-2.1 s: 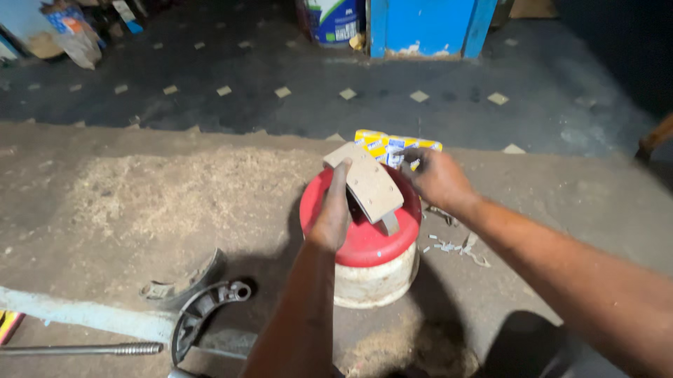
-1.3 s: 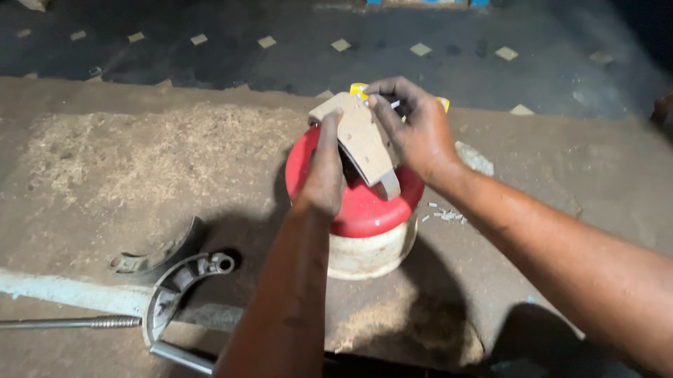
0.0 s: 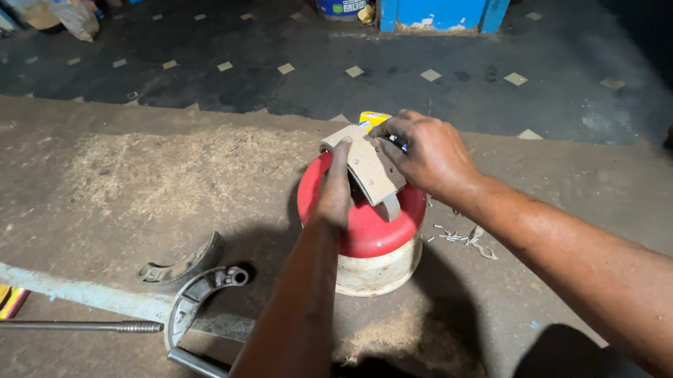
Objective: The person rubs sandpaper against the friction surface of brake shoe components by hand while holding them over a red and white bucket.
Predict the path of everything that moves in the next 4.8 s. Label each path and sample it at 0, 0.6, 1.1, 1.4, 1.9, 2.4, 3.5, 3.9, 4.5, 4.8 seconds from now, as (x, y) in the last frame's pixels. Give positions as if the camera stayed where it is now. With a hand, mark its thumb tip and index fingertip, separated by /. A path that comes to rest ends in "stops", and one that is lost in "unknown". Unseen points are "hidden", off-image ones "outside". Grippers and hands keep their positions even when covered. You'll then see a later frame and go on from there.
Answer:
right hand: (380, 144)/(381, 134) (378, 147)/(383, 136) (382, 143)/(385, 134) (382, 143)/(384, 133) (382, 151)/(378, 140) (374, 190)/(372, 142) (373, 142)/(379, 130) (373, 150)/(378, 148) (372, 150)/(372, 160) (374, 155)/(376, 143)

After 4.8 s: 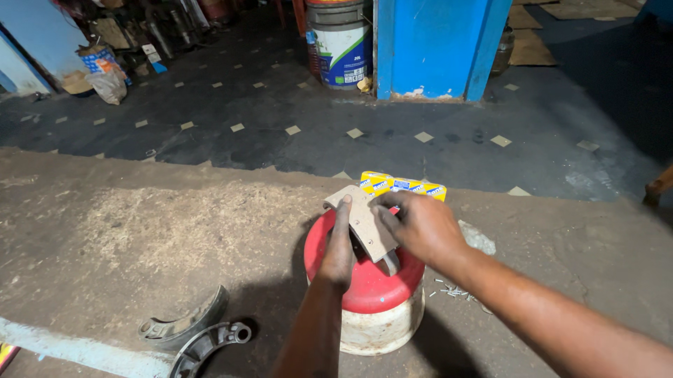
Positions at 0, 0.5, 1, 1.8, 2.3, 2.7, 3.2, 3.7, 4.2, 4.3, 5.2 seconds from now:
small silver rivet: hidden hidden hidden hidden hidden hidden (357, 208) (360, 223) (363, 220) (361, 219) hidden
right hand: (378, 216)/(379, 204) (361, 257)/(377, 203) (370, 244)/(381, 208) (399, 240)/(390, 224) (397, 245)/(390, 230) (399, 233)/(399, 224) (371, 213)/(372, 204) (365, 225)/(365, 219) (371, 218)/(372, 213) (367, 220)/(366, 212) (370, 253)/(363, 220)

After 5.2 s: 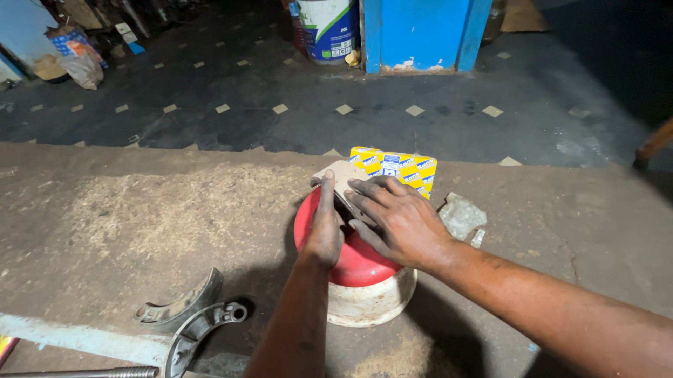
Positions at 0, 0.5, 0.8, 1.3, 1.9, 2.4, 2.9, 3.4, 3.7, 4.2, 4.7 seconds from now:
small silver rivet: hidden hidden hidden hidden hidden (368, 144) (336, 141) (340, 164) (338, 156) (331, 112) (347, 56)
right hand: (357, 226)/(349, 193) (394, 177)/(400, 172) (386, 221)/(377, 205) (391, 206)/(391, 199) (399, 213)/(392, 204) (376, 141)/(371, 135) (352, 141)/(350, 142) (351, 159)/(354, 169) (349, 149)/(353, 158) (350, 102)/(349, 117) (377, 43)/(364, 63)

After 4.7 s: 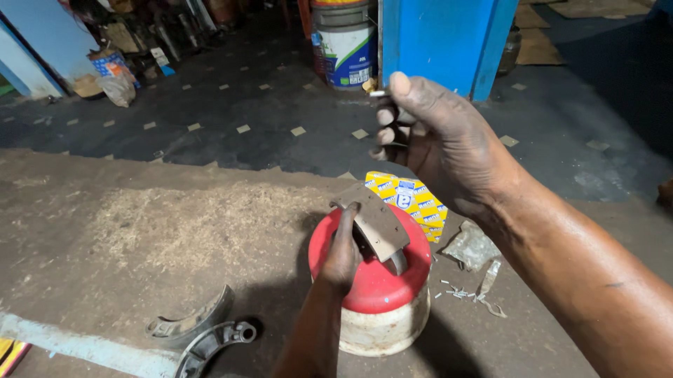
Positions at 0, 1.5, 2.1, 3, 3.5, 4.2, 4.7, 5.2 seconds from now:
small silver rivet: hidden hidden hidden hidden hidden (403, 205) (398, 224) hidden
left hand: (351, 208)/(374, 207) (361, 214)/(377, 217) (363, 215)/(377, 224) (351, 214)/(369, 208) (358, 213)/(374, 212) (357, 211)/(376, 207) stops
right hand: (405, 83)/(391, 100) (362, 203)/(365, 200) (362, 206)/(365, 199) (408, 223)/(404, 218) (407, 248)/(402, 233) (413, 211)/(409, 203) (406, 231)/(408, 223) (406, 236)/(404, 221)

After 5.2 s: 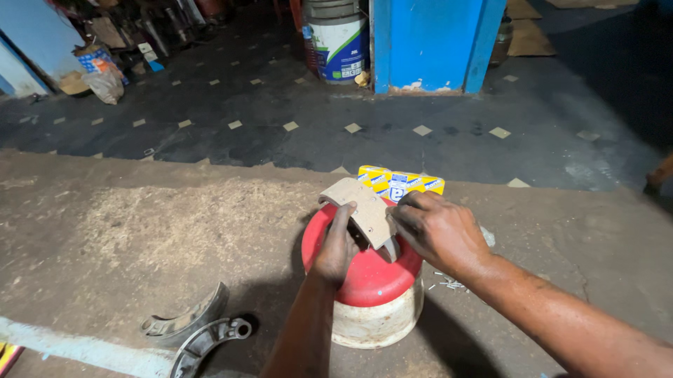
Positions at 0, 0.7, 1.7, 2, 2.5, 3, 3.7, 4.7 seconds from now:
small silver rivet: hidden hidden hidden hidden hidden hidden (365, 205) (372, 243)
right hand: (397, 228)/(395, 213) (386, 218)/(387, 214) (377, 330)/(373, 335) (408, 284)/(402, 292) (399, 232)/(391, 216) (399, 232)/(398, 217) (372, 208)/(379, 201) (372, 234)/(374, 239)

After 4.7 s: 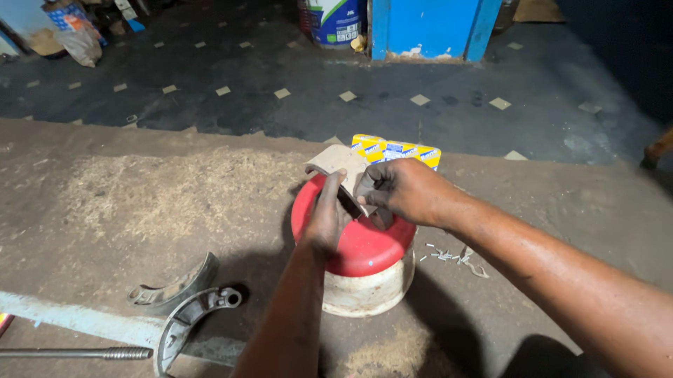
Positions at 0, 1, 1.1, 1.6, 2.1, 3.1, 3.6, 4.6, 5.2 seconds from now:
brake shoe with beige lining: (347, 176) (350, 175) (351, 174) (353, 176) (347, 168) (366, 169) (371, 173) (359, 174) (360, 170)
small silver rivet: (363, 210) (362, 196) hidden hidden hidden hidden hidden hidden hidden
left hand: (339, 171)/(356, 172) (341, 173)/(359, 173) (342, 172)/(356, 169) (341, 173)/(360, 173) (341, 178)/(357, 178) (329, 168)/(353, 170) (363, 183)/(370, 188) (356, 184)/(364, 175) (369, 175)/(369, 162)
right hand: (363, 201)/(366, 206) (369, 194)/(375, 192) (368, 198)/(376, 200) (368, 198)/(387, 194) (350, 209)/(373, 157) (393, 206)/(403, 153) (405, 213)/(410, 160) (392, 208)/(396, 157) (395, 210)/(400, 161)

